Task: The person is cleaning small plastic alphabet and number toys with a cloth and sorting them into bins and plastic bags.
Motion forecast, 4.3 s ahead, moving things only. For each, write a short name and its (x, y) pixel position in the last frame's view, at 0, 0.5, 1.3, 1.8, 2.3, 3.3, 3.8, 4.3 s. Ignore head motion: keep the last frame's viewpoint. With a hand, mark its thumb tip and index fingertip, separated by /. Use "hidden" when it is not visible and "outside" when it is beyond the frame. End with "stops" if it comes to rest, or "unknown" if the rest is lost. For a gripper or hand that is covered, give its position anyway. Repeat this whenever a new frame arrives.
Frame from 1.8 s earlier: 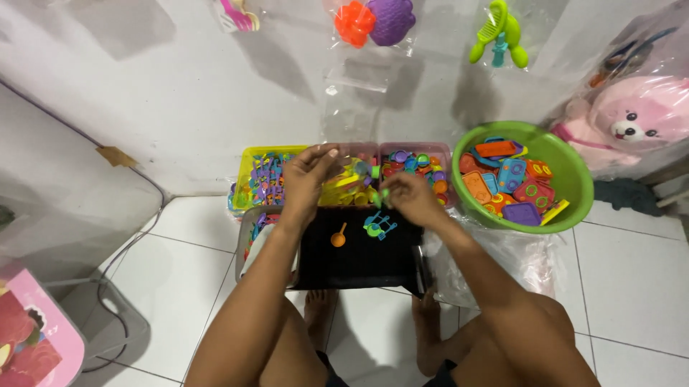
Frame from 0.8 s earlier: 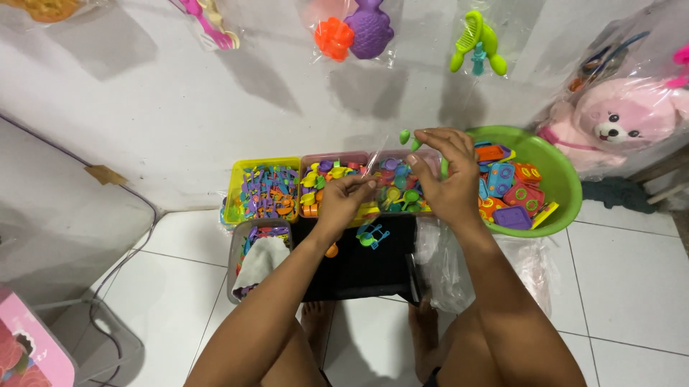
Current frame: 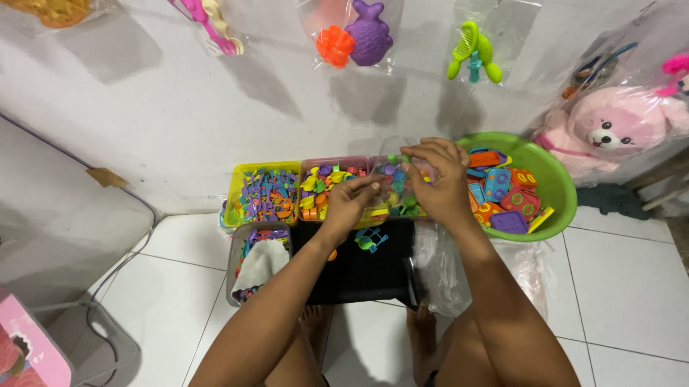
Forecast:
clear plastic bag with yellow toy: (392, 177) (384, 163) (382, 151) (382, 155) (389, 154) (395, 162) (410, 159) (410, 152)
pair of green toy vegetables: (397, 159) (397, 184) (398, 168) (391, 170) (389, 178) (385, 183) (388, 185) (391, 190)
left hand: (379, 186)/(384, 176) (368, 171)/(375, 161) (384, 206)/(381, 173) (380, 204)/(388, 185) (380, 206)/(386, 187) (376, 203)/(382, 185) (377, 204)/(384, 183) (381, 203)/(385, 190)
right hand: (400, 165)/(401, 150) (397, 187)/(402, 146) (408, 175)/(409, 171) (402, 180)/(405, 177) (398, 183)/(403, 174) (397, 185)/(401, 182) (398, 180)/(401, 176) (399, 175)/(401, 170)

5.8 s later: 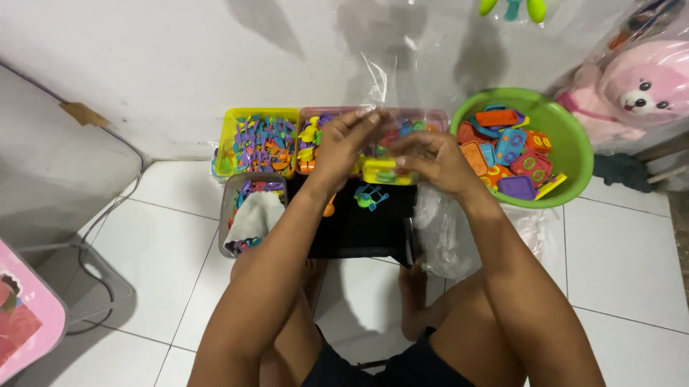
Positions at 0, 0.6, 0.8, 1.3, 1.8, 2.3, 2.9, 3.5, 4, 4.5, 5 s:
clear plastic bag with yellow toy: (388, 120) (342, 106) (341, 103) (343, 102) (380, 129) (403, 134) (397, 129) (379, 101) (367, 116) (380, 111) (382, 96)
pair of green toy vegetables: (388, 175) (341, 162) (339, 158) (335, 159) hidden hidden hidden hidden (373, 178) (376, 171) (380, 162)
blue toy utensil set: (371, 196) (367, 193) (366, 192) (369, 187) (438, 84) (439, 89) (410, 110) (385, 93) (371, 135) (379, 140) (381, 121)
left hand: (378, 120)/(384, 110) (326, 110)/(329, 102) (327, 109)/(330, 103) (327, 112)/(330, 105) (363, 134)/(367, 130) (387, 140)/(392, 136) (383, 137)/(386, 128) (367, 112)/(369, 103) (366, 107)/(362, 89) (374, 123)/(364, 93) (366, 153)/(365, 143)
right hand: (398, 163)/(394, 142) (373, 199)/(377, 187) (376, 199)/(379, 190) (376, 181)/(375, 176) (456, 106)/(460, 99) (457, 101)/(460, 94) (430, 110)/(430, 103) (381, 162)/(378, 132) (373, 169)/(374, 151) (379, 160)/(379, 144) (386, 137)/(390, 133)

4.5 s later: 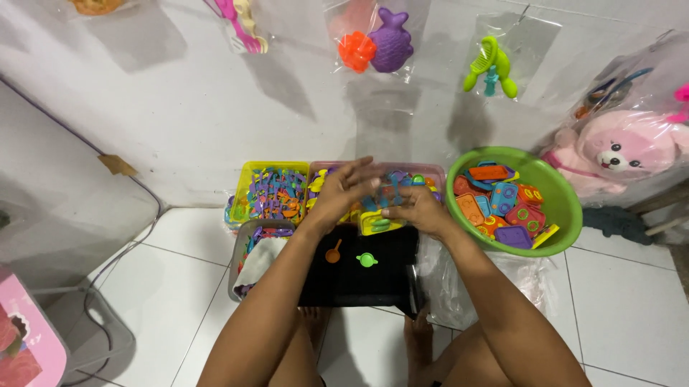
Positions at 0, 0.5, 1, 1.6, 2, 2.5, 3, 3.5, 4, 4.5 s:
clear plastic bag with yellow toy: (382, 172) (384, 159) (381, 165) (386, 159) (390, 157) (392, 153) (394, 153) (403, 150) (412, 159) (406, 182)
pair of green toy vegetables: (380, 224) (383, 215) (389, 216) (384, 210) (386, 206) (386, 205) (387, 205) (389, 206) (395, 205) (400, 207)
blue toy utensil set: (382, 197) (384, 180) (383, 181) (387, 178) (389, 169) (391, 171) (393, 177) (396, 178) (404, 181) (404, 186)
left hand: (377, 182)/(368, 157) (371, 208)/(369, 199) (379, 204)/(376, 201) (378, 186)/(380, 192) (381, 196)/(376, 189) (379, 196)/(379, 181) (380, 195)/(382, 186) (381, 196)/(386, 187) (386, 197)/(392, 183) (393, 201)/(397, 186)
right hand: (382, 214)/(383, 200) (389, 194)/(392, 191) (393, 184)/(402, 197) (389, 178)/(398, 195) (404, 170)/(406, 190) (400, 175)/(401, 179) (405, 173)/(408, 173) (415, 170)/(418, 164) (423, 169)/(428, 161) (422, 175)/(427, 171)

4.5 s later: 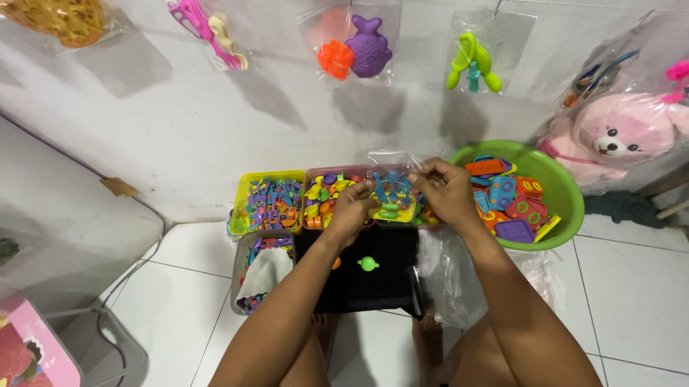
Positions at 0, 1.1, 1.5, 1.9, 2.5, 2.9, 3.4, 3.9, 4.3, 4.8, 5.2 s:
clear plastic bag with yellow toy: (393, 185) (401, 192) (400, 192) (400, 195) (397, 200) (398, 200) (396, 205) (389, 203) (362, 191) (363, 208) (345, 206)
blue toy utensil set: (392, 189) (399, 204) (399, 207) (402, 209) (397, 217) (397, 223) (396, 228) (392, 228) (377, 231) (358, 234) (349, 231)
left hand: (381, 205)/(385, 190) (400, 195)/(395, 187) (399, 190)/(397, 192) (397, 193)/(395, 194) (400, 204)/(398, 200) (399, 205)/(397, 202) (395, 215)/(396, 209) (365, 180)/(378, 175) (392, 207)/(391, 210) (367, 204)/(336, 163) (332, 179)/(337, 179)
right hand: (408, 177)/(413, 173) (407, 179)/(410, 171) (403, 179)/(405, 172) (410, 176)/(412, 172) (405, 180)/(407, 176) (414, 174)/(414, 168) (420, 175)/(420, 170) (400, 187)/(407, 174) (364, 229)/(368, 188) (375, 202)/(367, 198) (373, 220)/(360, 202)

